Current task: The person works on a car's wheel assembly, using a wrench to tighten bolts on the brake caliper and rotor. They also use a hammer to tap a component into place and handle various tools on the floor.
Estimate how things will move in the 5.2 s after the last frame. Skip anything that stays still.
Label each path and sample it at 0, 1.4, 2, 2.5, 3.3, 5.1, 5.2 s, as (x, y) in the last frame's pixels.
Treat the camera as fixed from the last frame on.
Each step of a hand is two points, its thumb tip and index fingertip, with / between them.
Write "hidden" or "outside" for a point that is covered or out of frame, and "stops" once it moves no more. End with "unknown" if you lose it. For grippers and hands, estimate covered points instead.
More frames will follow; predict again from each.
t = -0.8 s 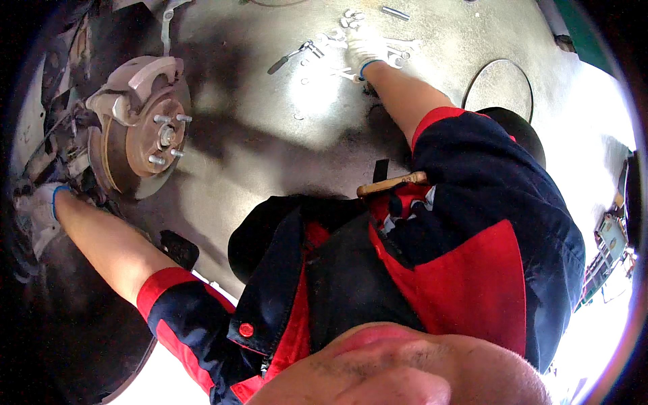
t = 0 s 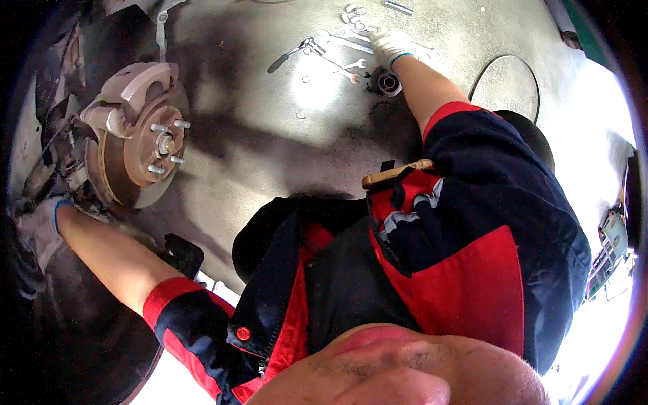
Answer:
silver combination wrench: (395, 45) hidden hidden (32, 149) hidden (33, 175) (32, 176)

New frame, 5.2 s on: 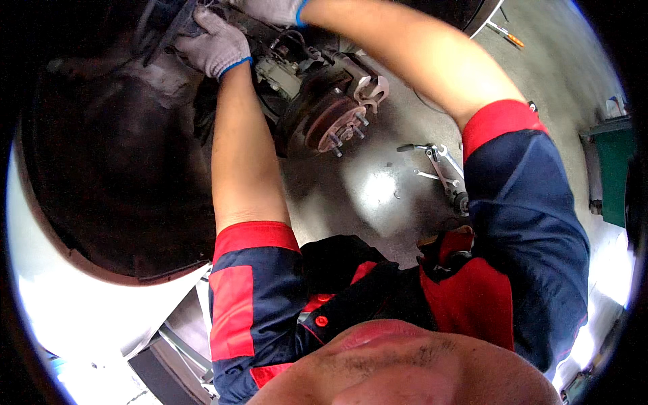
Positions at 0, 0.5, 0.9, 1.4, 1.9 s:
silver combination wrench: (239, 15) (240, 9) (241, 4) outside outside
left hand: (199, 12)/(180, 47) (200, 9)/(172, 44) outside/(187, 31) outside/(195, 28) outside/(193, 38)

